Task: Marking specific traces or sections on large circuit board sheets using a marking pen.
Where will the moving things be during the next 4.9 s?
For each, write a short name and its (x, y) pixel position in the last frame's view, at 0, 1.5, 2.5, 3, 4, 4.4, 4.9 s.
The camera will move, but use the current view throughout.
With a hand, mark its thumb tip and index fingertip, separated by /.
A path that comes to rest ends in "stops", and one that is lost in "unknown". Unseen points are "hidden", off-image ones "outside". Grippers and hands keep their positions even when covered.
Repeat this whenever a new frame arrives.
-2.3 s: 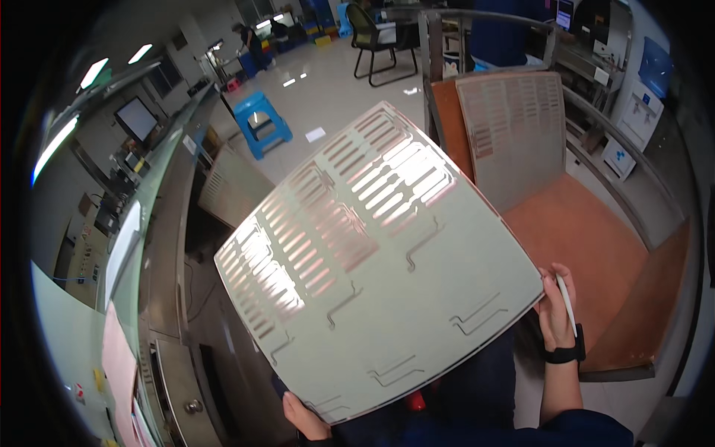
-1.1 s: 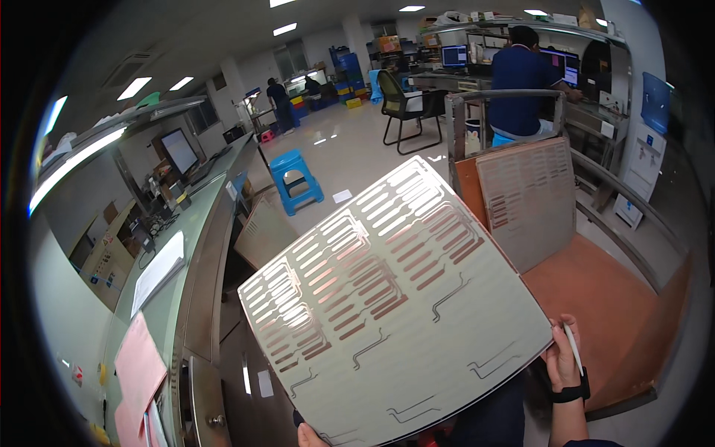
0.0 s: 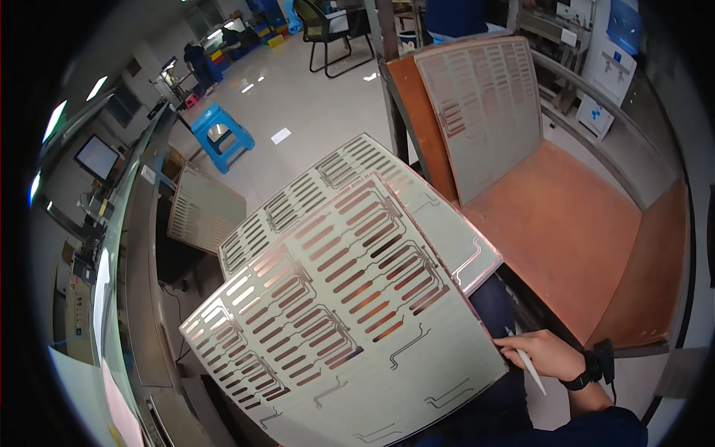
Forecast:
pale green circuit board sheet with copper traces: (341, 324) (326, 350) (329, 343) (332, 341) (351, 326) (339, 335) (331, 328)
white craft knife: (530, 369) hidden (455, 313) (459, 310) (493, 287) (490, 289) (463, 383)
white marking pen with blue end: hidden hidden hidden hidden outside outside (394, 384)
left hand: (280, 446)/(288, 442) outside outside outside outside unknown

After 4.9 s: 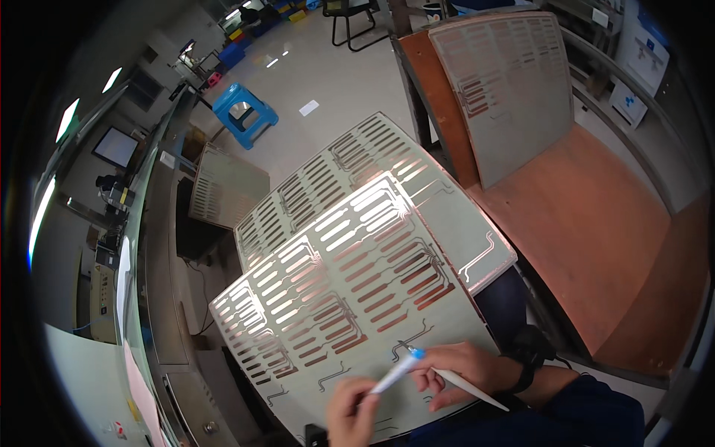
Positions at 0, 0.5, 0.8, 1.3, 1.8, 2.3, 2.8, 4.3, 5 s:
white craft knife: (460, 383) (510, 335) (506, 321) (517, 339) (493, 290) (485, 293) (484, 295) (482, 289) (499, 331)
white marking pen with blue end: (395, 373) (451, 347) (429, 344) (479, 319) (491, 272) (486, 278) (483, 282) (482, 269) (480, 312)
small blue pen cap: hidden (406, 377) (384, 369) (419, 376) (396, 372) stops
left hand: (372, 396)/(373, 390) (412, 377)/(412, 369) (389, 368)/(388, 361) (415, 376)/(412, 384) (400, 368)/(398, 373) (402, 370)/(398, 374) (405, 369)/(399, 372) (403, 370)/(400, 373) (402, 370)/(406, 358)
right hand: (424, 388)/(408, 371) (477, 325)/(465, 328) (470, 327)/(470, 317) (488, 310)/(477, 320) (460, 273)/(466, 267) (457, 277)/(463, 269) (456, 280)/(461, 269) (455, 265)/(461, 255) (452, 326)/(455, 319)

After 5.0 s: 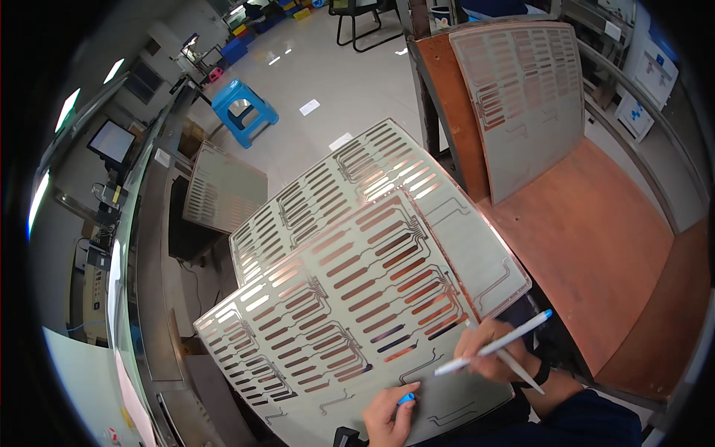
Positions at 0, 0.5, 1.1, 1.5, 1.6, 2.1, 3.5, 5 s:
pale green circuit board sheet with copper traces: (349, 322) (349, 322) (349, 322) (349, 322) (358, 343) (355, 334) (207, 199) (232, 183)
white craft knife: (514, 364) (493, 403) (493, 407) (579, 318) (570, 321) (524, 371) (570, 154) (427, 256)
white marking pen with blue end: (495, 344) (471, 381) (482, 378) (576, 293) (573, 291) (512, 340) (531, 67) hidden
small blue pen cap: (407, 399) (423, 411) (426, 414) (538, 305) hidden hidden hidden hidden
left hand: (409, 397)/(413, 385) (426, 409)/(431, 398) (425, 415)/(423, 400) (277, 418)/(269, 410) (275, 426)/(267, 422) (276, 422)/(294, 417) (172, 382)/(171, 356) (213, 196)/(208, 195)
right hand: (465, 358)/(469, 351) (447, 409)/(444, 399) (448, 410)/(446, 404) (570, 282)/(557, 288) (561, 283)/(552, 285) (510, 340)/(505, 329) (535, 87)/(519, 62) (410, 281)/(398, 268)

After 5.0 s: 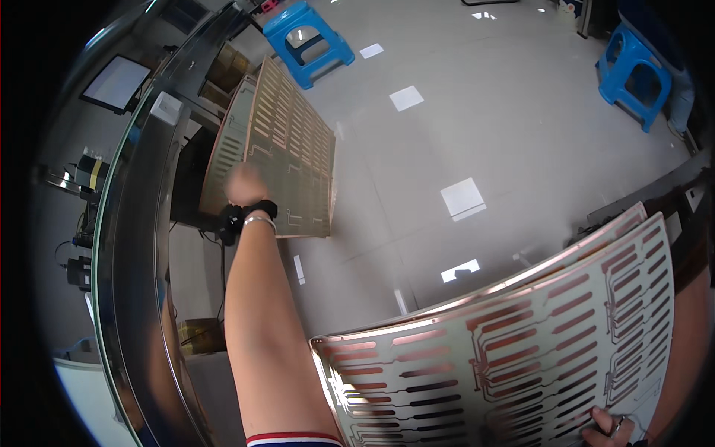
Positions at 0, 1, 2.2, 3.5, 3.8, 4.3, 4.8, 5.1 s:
pale green circuit board sheet with copper traces: (290, 156) (268, 175) stops
pale green circuit board sheet with copper traces: (525, 386) (525, 386) (525, 386) (514, 386) (520, 427) (523, 433) stops
white craft knife: (617, 429) (595, 439) (632, 433) (629, 439) hidden hidden hidden hidden
left hand: (253, 171)/(244, 168) (277, 240)/(281, 223) outside outside outside outside outside outside
right hand: (585, 438)/(584, 428) (588, 421)/(587, 415) (639, 419)/(649, 409) (639, 423)/(647, 411) unknown

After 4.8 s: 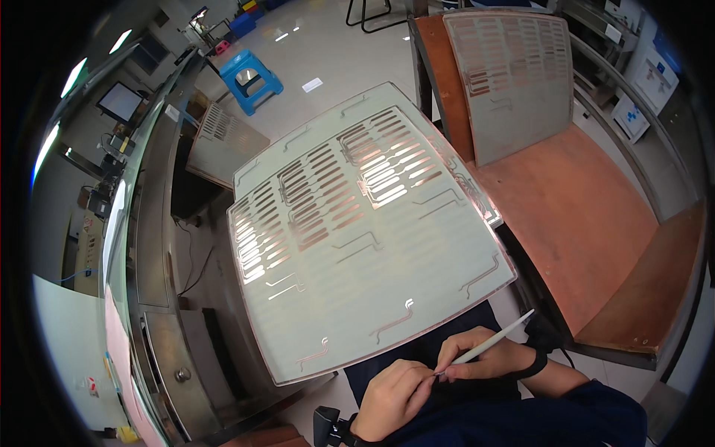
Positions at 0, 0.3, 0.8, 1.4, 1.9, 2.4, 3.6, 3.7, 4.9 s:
white craft knife: (489, 343) (498, 320) (515, 290) (517, 289) (535, 276) (552, 266) (481, 301) (481, 301) hidden
left hand: (430, 379)/(428, 375) (425, 358)/(424, 351) (420, 346)/(422, 313) (421, 343)/(417, 306) (381, 320)/(373, 290) (374, 322)/(371, 293) (441, 337)/(450, 311) (441, 337)/(451, 310) (440, 323)/(447, 296)
right hand: (445, 375)/(439, 371) (454, 349)/(449, 345) (474, 301)/(471, 299) (478, 294)/(475, 293) (497, 274)/(493, 275) (516, 250)/(510, 248) (456, 298)/(454, 283) (455, 297)/(454, 282) unknown

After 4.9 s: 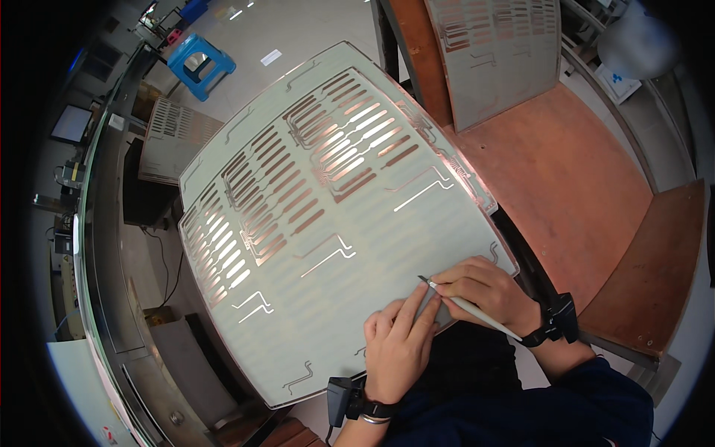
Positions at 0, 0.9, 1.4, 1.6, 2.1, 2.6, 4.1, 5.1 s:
white craft knife: hidden (465, 301) (461, 297) (454, 298) (449, 295) (473, 271) (450, 209) (470, 204)
left hand: (430, 328)/(434, 300) (426, 322)/(429, 295) (425, 320)/(428, 294) (419, 315)/(417, 292) (418, 312)/(416, 292) (416, 315)/(419, 289) (433, 263)/(435, 231) (415, 283)/(421, 248)

